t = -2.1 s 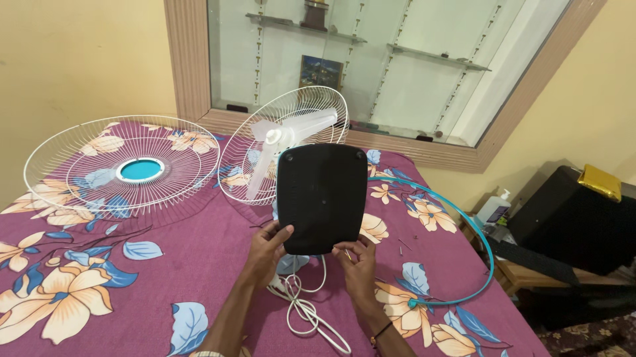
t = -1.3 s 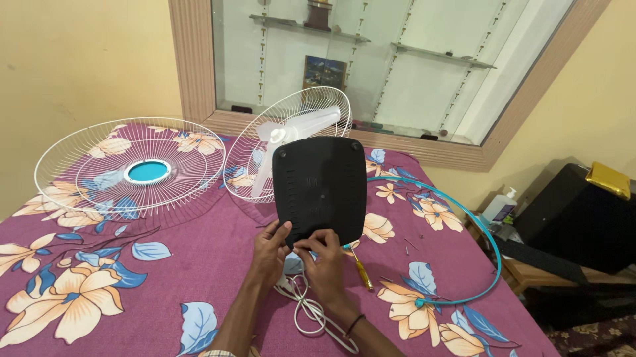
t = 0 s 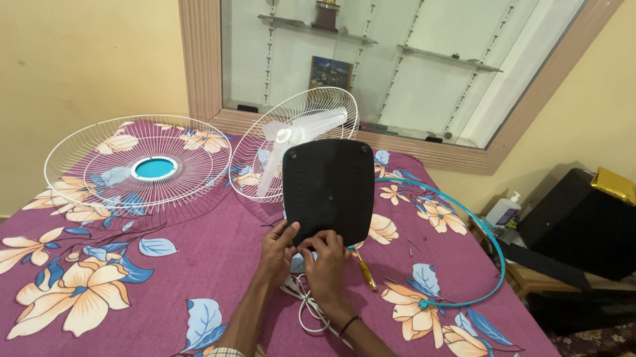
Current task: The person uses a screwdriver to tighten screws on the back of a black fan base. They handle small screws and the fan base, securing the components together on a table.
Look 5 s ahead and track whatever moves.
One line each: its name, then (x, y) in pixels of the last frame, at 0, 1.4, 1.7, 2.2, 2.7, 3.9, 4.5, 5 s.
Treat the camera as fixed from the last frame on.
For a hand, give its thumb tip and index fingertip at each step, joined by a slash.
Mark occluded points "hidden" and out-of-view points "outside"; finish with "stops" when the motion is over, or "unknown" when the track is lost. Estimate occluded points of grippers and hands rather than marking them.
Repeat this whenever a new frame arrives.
table fan with black base: (329, 193) (332, 199) (331, 197) (325, 199) (320, 199) (315, 192) stops
yellow-handled screwdriver: (364, 269) (364, 269) (364, 269) (364, 269) (368, 272) (311, 266) (308, 267) (304, 261)
small silver screw: hidden hidden (300, 247) (295, 250) (292, 250) (287, 245) stops
left hand: (295, 226)/(299, 221) (299, 227)/(301, 222) (297, 227)/(300, 222) (291, 227)/(296, 220) (286, 227)/(294, 221) (279, 221)/(289, 218) (281, 222)/(290, 218) (285, 222)/(293, 217)
right hand: (300, 249)/(303, 248) (303, 250)/(303, 253) (306, 249)/(307, 248) (380, 266)/(377, 260) (364, 277)/(367, 271) (313, 274)/(315, 264) (309, 275)/(307, 261) (305, 273)/(307, 260)

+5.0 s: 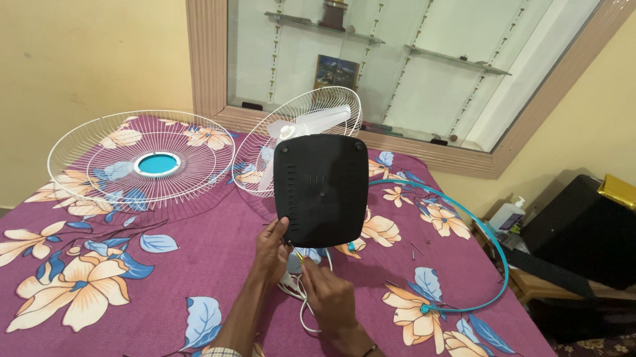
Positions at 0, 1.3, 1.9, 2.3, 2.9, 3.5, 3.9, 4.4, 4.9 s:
table fan with black base: (321, 191) (334, 194) (336, 196) (336, 196) (336, 197) (338, 200) (338, 200) (340, 201) (335, 195)
yellow-handled screwdriver: (302, 260) (319, 263) (317, 266) (318, 266) (312, 261) (313, 263) (313, 261) (311, 274) (324, 260)
left hand: (285, 219)/(293, 216) (294, 224)/(302, 216) (294, 224)/(302, 217) (294, 225)/(302, 218) (294, 225)/(301, 217) (296, 226)/(303, 218) (296, 227)/(302, 219) (298, 227)/(303, 220) (291, 225)/(298, 216)
right hand: (303, 272)/(306, 259) (317, 267)/(319, 259) (314, 271)/(317, 261) (316, 269)/(318, 262) (312, 273)/(313, 260) (312, 266)/(315, 270) (316, 261)/(312, 274) (316, 266)/(310, 267) (323, 268)/(327, 253)

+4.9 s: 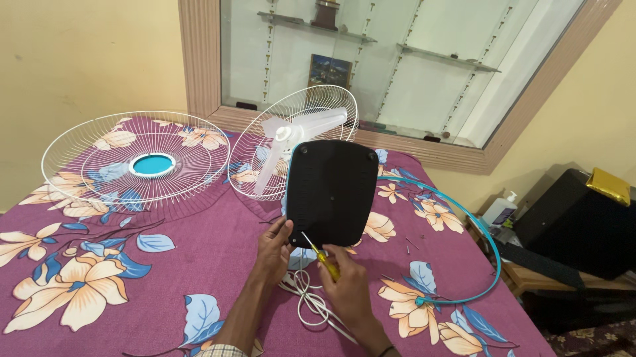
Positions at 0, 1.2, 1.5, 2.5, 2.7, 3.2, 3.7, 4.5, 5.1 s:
yellow-handled screwdriver: (322, 257) (311, 258) (314, 260) (311, 252) (312, 252) (314, 254) (323, 251) (313, 243) (317, 248)
right hand: (321, 265)/(325, 250) (311, 259)/(315, 265) (311, 260)/(315, 258) (313, 261)/(316, 258) (316, 257)/(318, 265) (318, 253)/(316, 265) (324, 257)/(325, 248) (319, 247)/(321, 245) (323, 240)/(327, 265)

